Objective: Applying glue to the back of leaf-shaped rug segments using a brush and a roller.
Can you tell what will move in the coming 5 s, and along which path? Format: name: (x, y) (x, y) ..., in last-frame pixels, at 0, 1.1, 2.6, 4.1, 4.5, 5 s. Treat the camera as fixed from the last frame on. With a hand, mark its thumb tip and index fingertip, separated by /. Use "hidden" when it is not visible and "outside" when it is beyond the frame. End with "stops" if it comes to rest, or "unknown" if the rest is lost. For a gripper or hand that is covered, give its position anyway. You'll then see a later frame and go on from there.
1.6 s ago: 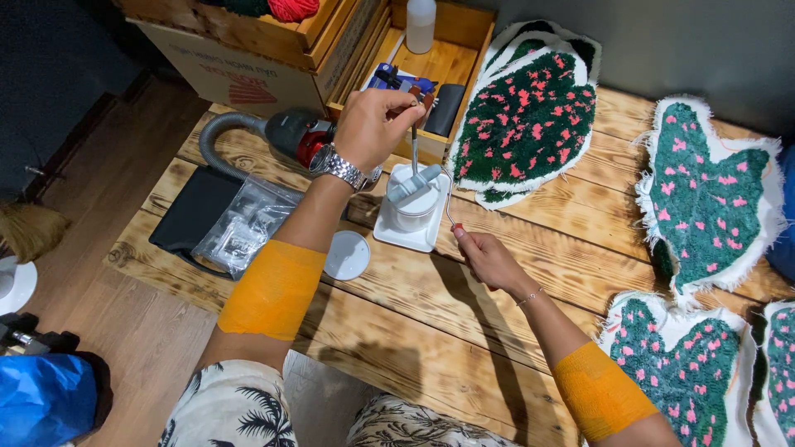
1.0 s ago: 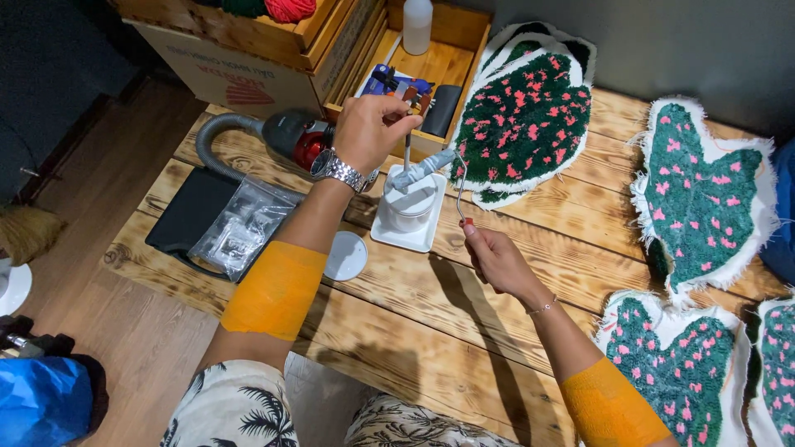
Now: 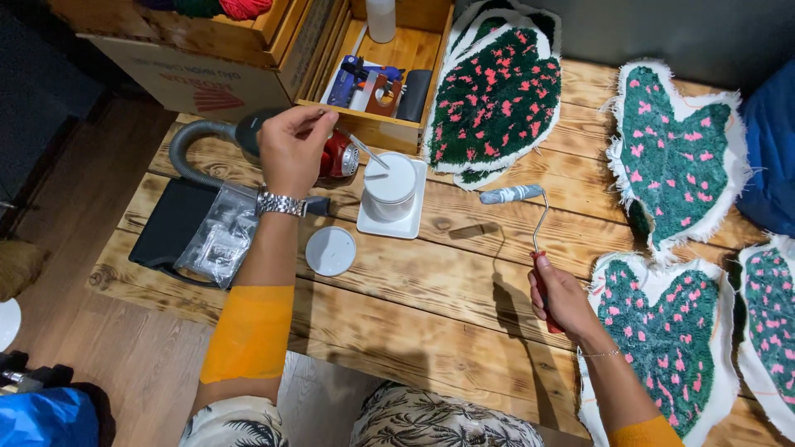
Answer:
thin glue brush: (361, 147) (577, 254) (604, 284) (607, 287) stops
small paint roller with red handle: (538, 230) (700, 380) (674, 350) (679, 351) (680, 349) (720, 379)
left hand: (333, 116)/(329, 112) (532, 224)/(532, 221) (557, 266)/(555, 263) (555, 274)/(552, 272) stops
right hand: (541, 258)/(533, 289) (684, 408)/(653, 422) (676, 381)/(663, 393) (714, 378)/(713, 383) (709, 374)/(726, 394) (762, 403)/(771, 413)

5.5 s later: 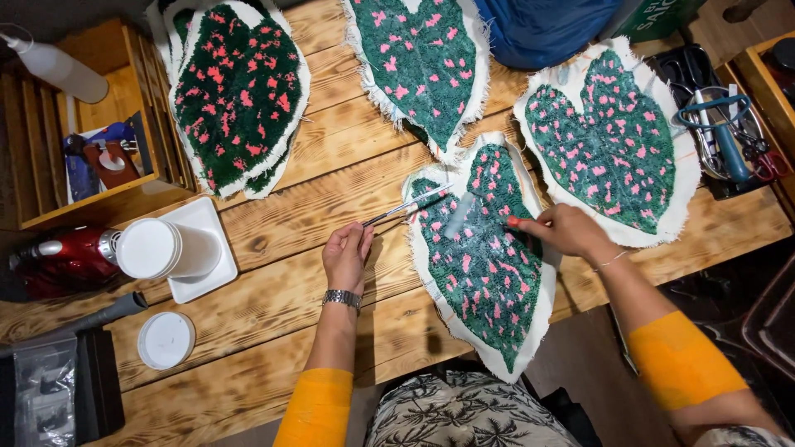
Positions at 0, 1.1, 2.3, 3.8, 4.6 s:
thin glue brush: (405, 205) (417, 204) (470, 257) (466, 269) (460, 254)
small paint roller with red handle: (492, 215) (532, 258) (563, 299) (578, 299) (515, 273)
left hand: (356, 228)/(355, 227) (376, 232)/(374, 231) (435, 306)/(437, 296) (442, 306)/(436, 304) (438, 302)/(434, 303)
right hand: (522, 227)/(537, 232) (563, 277)/(580, 289) (601, 333)/(602, 344) (611, 346)/(606, 363) (550, 292)/(565, 293)

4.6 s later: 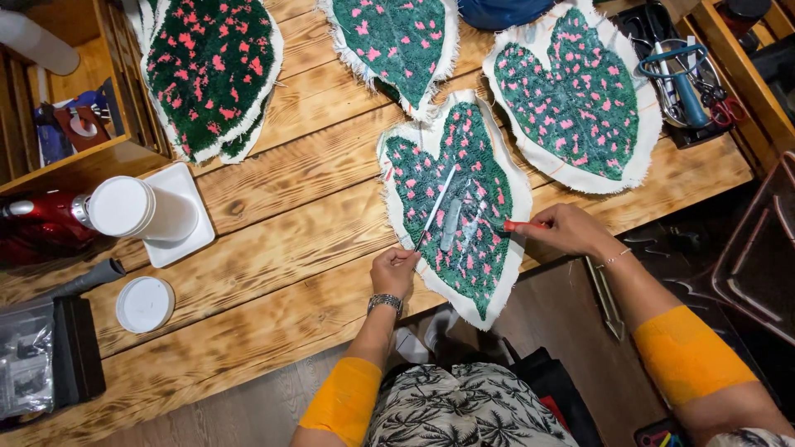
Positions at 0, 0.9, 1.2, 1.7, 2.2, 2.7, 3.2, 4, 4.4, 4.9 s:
thin glue brush: (436, 206) (425, 203) (422, 203) (421, 202) (432, 209) (425, 210) (391, 191) (376, 201) (390, 192) (387, 188)
small paint roller with red handle: (488, 217) (509, 206) (494, 207) (516, 200) (475, 215) (508, 164) (458, 213) (467, 194) (459, 229) (445, 224)
left hand: (417, 254)/(413, 255) (416, 255)/(412, 256) (412, 256)/(409, 258) (407, 253)/(404, 256) (408, 249)/(402, 242) (396, 248)/(391, 243) (378, 244)/(376, 240) (371, 250)/(368, 246) (387, 244)/(386, 242) (382, 241)/(381, 238)
right hand: (520, 230)/(536, 234) (539, 202)/(560, 204) (526, 207)/(543, 205) (545, 199)/(565, 199) (513, 211)/(529, 207) (538, 172)/(556, 160) (499, 219)/(507, 218) (496, 195)/(510, 193) (496, 247)/(511, 256) (462, 257)/(470, 275)

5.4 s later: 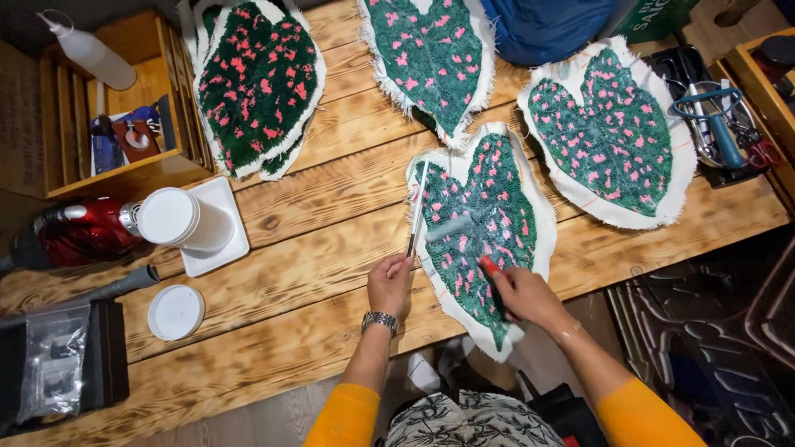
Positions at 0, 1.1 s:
small paint roller with red handle: (478, 242) (493, 200)
right hand: (494, 275)/(498, 291) (510, 234)/(514, 244)

